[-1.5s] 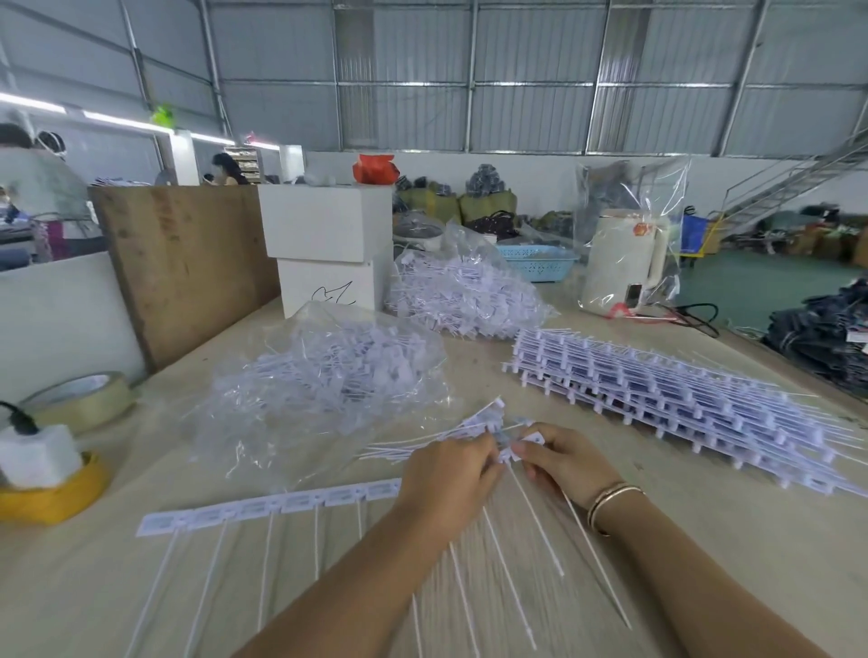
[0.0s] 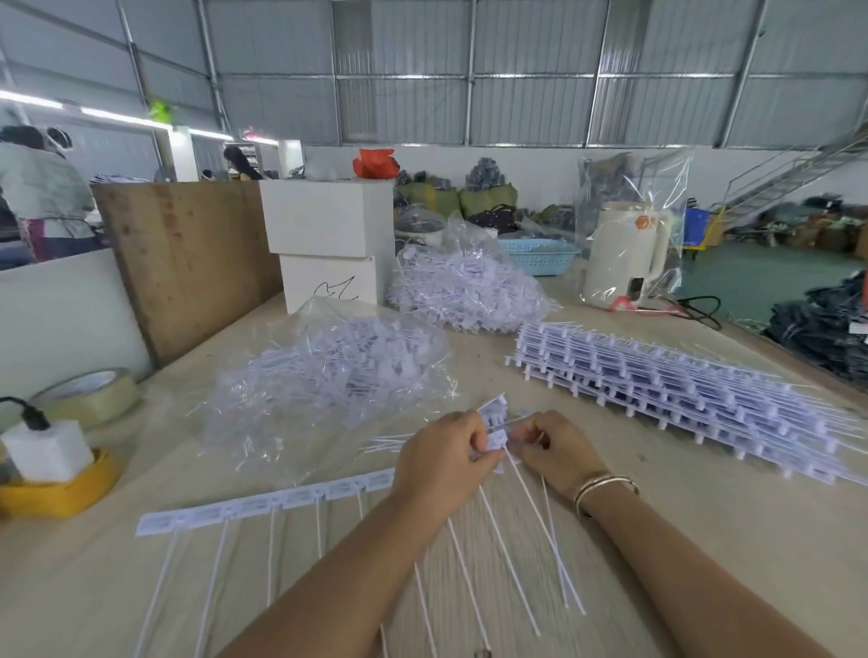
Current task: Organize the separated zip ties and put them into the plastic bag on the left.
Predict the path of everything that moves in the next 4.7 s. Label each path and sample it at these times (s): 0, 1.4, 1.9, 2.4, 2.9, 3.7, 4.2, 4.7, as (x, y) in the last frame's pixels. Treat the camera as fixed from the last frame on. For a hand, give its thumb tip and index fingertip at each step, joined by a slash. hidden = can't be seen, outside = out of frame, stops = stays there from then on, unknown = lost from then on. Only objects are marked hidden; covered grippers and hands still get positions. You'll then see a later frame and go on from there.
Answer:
white zip tie strip: (332, 494) (353, 488) (358, 488) (342, 491) (338, 490) (358, 490) stops
left hand: (501, 449)/(480, 446) (500, 455)/(493, 446) (498, 453)/(494, 448) (502, 447)/(495, 447) (502, 447)/(498, 400) (483, 459)/(469, 446) (480, 450)/(481, 437) (478, 449)/(480, 449)
right hand: (509, 445)/(513, 441) (500, 448)/(496, 448) (502, 445)/(500, 447) (506, 435)/(504, 440) (502, 425)/(497, 433) (488, 444)/(490, 454) (488, 449)/(479, 445) (490, 447)/(486, 453)

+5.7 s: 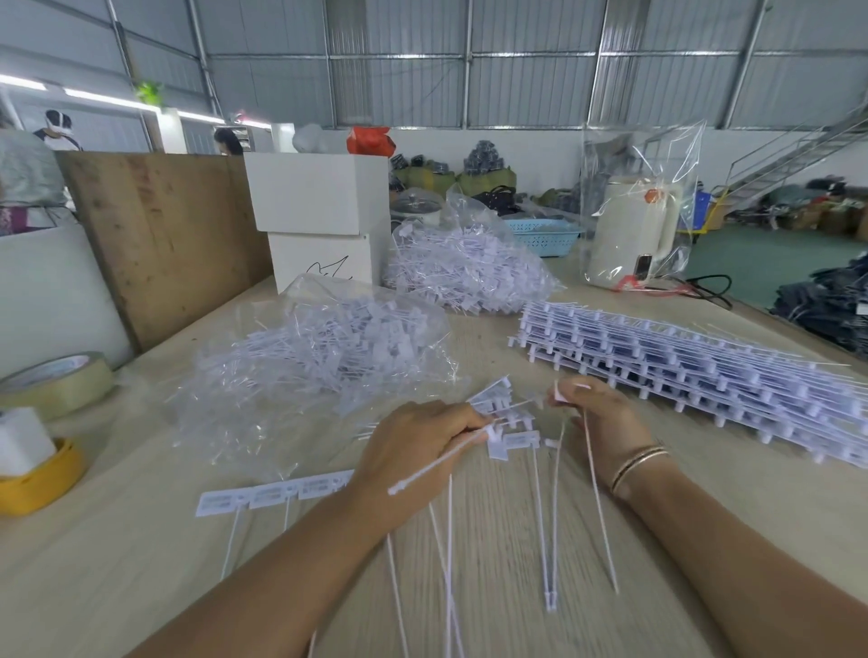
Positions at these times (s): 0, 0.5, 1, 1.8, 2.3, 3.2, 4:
left hand: (488, 428)/(485, 427) (489, 448)/(472, 412) (480, 439)/(470, 423) (489, 425)/(489, 420) (482, 441)/(473, 383) (478, 441)/(463, 433) (469, 428)/(458, 426)
right hand: (544, 393)/(546, 395) (482, 411)/(481, 418) (491, 417)/(496, 434) (500, 409)/(497, 415) (494, 407)/(495, 393) (480, 439)/(479, 436) (538, 389)/(538, 402)

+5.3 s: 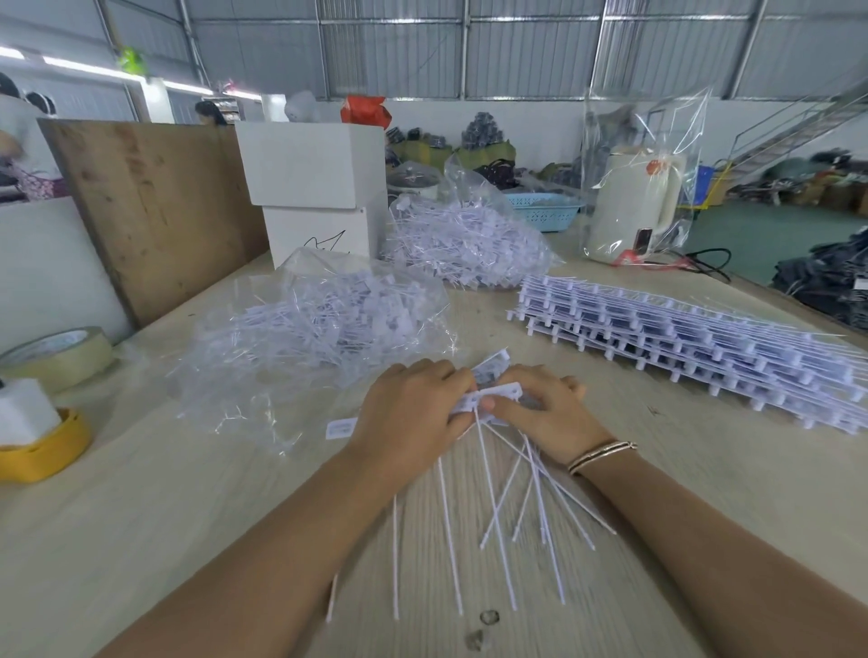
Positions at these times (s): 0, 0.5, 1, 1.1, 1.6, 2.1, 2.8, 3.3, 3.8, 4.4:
white zip tie strip: (464, 404) (468, 400) (446, 397) (452, 398) (468, 401) (476, 398) (483, 395) (451, 392) (472, 401) (473, 397)
left hand: (476, 401)/(467, 385) (473, 402)/(483, 384) (457, 398)/(461, 356) (466, 402)/(468, 350) (468, 413)/(477, 383) (478, 398)/(486, 389) (482, 392)/(490, 388) (467, 397)/(458, 382) (489, 402)/(477, 388) (471, 407)/(474, 388)
right hand: (477, 394)/(484, 404) (484, 395)/(480, 394) (512, 367)/(521, 353) (506, 362)/(508, 355) (496, 384)/(496, 393) (483, 393)/(486, 396) (496, 384)/(490, 389) (505, 374)/(508, 359) (478, 392)/(481, 401) (491, 381)/(493, 399)

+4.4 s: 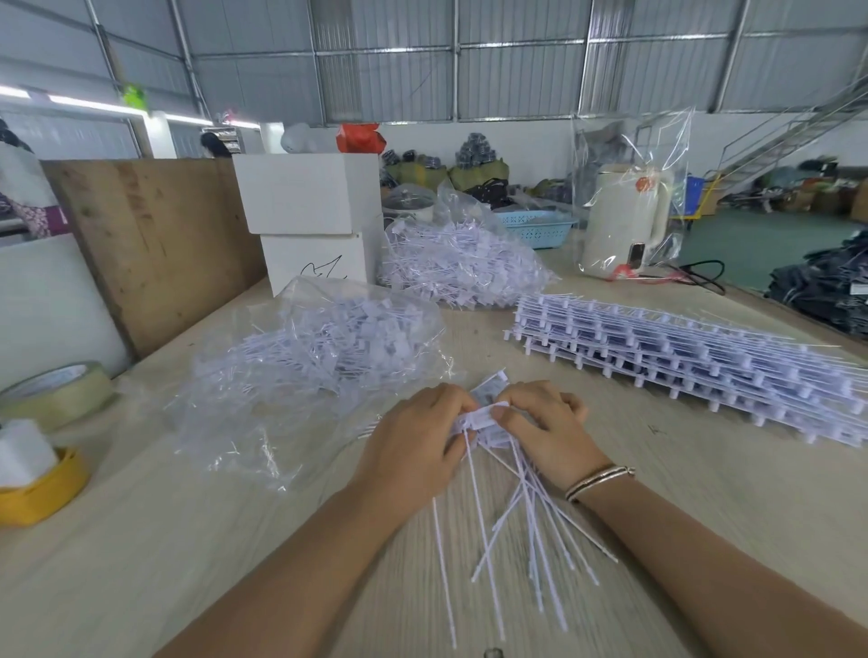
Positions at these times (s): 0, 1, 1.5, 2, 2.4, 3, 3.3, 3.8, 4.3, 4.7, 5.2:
white zip tie strip: (469, 422) (473, 422) (441, 411) (469, 431) (475, 425) (476, 420) hidden hidden hidden hidden hidden
bunch of loose white zip ties: (505, 450) (505, 450) (505, 450) (505, 450) (505, 450) (505, 450) (505, 450) (505, 450) (513, 426) (506, 426) (489, 398)
left hand: (467, 432)/(470, 413) (478, 429)/(483, 421) (458, 416)/(455, 408) (490, 443)/(491, 401) (468, 438)/(470, 419) (465, 416)/(476, 417) (463, 412)/(478, 412) (456, 422)/(463, 388) (528, 452)/(490, 452) (484, 445)/(477, 431) (463, 417)/(465, 377)
right hand: (487, 405)/(490, 423) (479, 411)/(479, 424) (491, 402)/(493, 393) (469, 421)/(479, 431) (491, 402)/(497, 425) (480, 409)/(482, 425) (511, 381)/(508, 390) (539, 367)/(535, 363) (528, 461)/(499, 474) (574, 414)/(542, 423) (586, 403)/(553, 408)

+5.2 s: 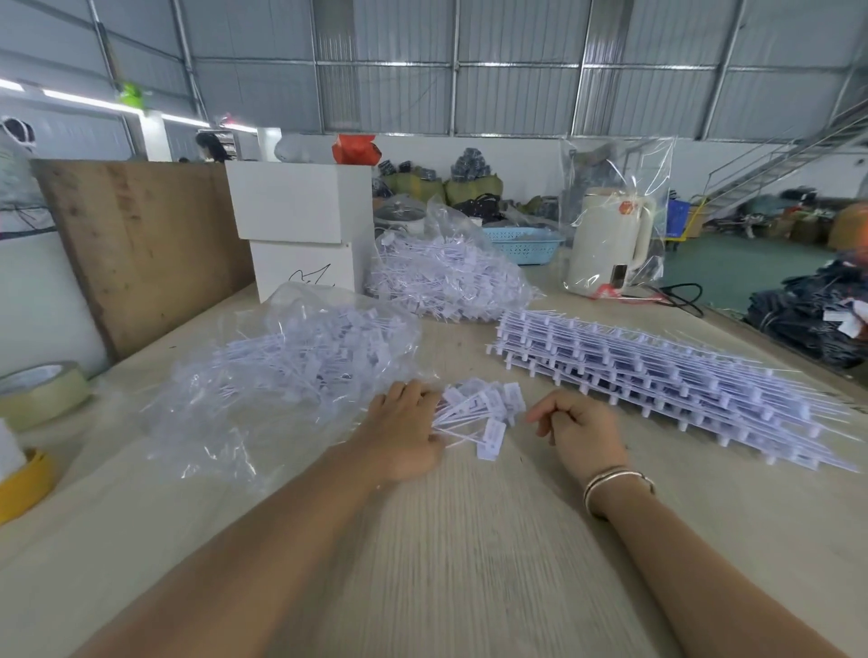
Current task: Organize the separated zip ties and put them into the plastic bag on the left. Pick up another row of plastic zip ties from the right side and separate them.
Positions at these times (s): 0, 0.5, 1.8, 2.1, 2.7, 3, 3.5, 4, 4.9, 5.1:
bunch of loose white zip ties: (461, 412) (467, 417) (510, 458) (504, 449) (482, 425) (463, 439) (383, 397) (374, 401) (294, 406) (285, 433)
clear plastic bag of zip ties: (292, 369) (292, 369) (292, 369) (292, 369) (292, 369) (292, 369) (286, 357) (260, 354) (251, 351) (251, 351)
left hand: (441, 429)/(445, 390) (468, 441)/(471, 385) (507, 493)/(505, 421) (507, 477)/(493, 418) (444, 424)/(450, 411) (463, 466)/(439, 451) (360, 399)/(359, 387) (342, 419)/(344, 405) (281, 433)/(266, 403) (325, 418)/(309, 397)
right hand: (561, 419)/(528, 423) (489, 437)/(506, 383) (527, 388)/(540, 370) (523, 381)/(520, 367) (493, 427)/(504, 362) (476, 440)/(479, 384) (507, 405)/(506, 374) (500, 408)/(496, 381) (498, 415)/(495, 387) (499, 416)/(491, 392)

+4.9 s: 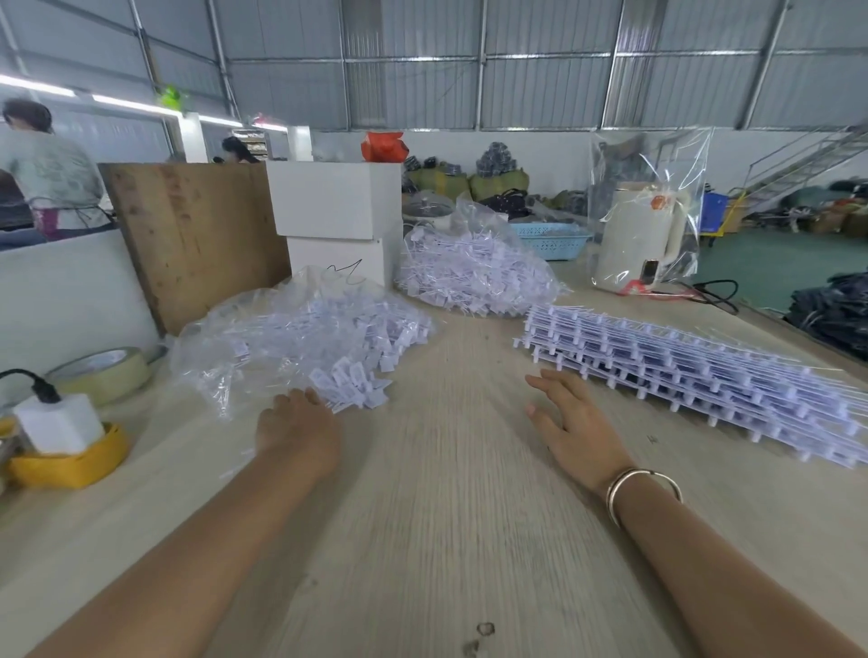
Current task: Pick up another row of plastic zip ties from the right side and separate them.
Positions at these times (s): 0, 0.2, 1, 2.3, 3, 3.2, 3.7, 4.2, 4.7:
bunch of loose white zip ties: (332, 392) (324, 415) stops
white zip tie strip: hidden hidden hidden (571, 414) (549, 420) (546, 434) (431, 442) (403, 433) (377, 455)
left hand: (321, 416)/(306, 389) (363, 403)/(348, 384) (511, 448)/(514, 439) (539, 415)/(547, 402) (425, 375)/(443, 375) (485, 388)/(496, 395) (438, 356)/(453, 366) (468, 411)/(469, 428) (519, 443)/(512, 416)
right hand: (526, 405)/(523, 379) (527, 406)/(520, 383) (608, 371)/(597, 363) (591, 369)/(587, 376) (594, 384)/(592, 408) (573, 394)/(568, 413) (612, 414)/(610, 428) (587, 375)/(570, 376) (529, 415)/(539, 428)

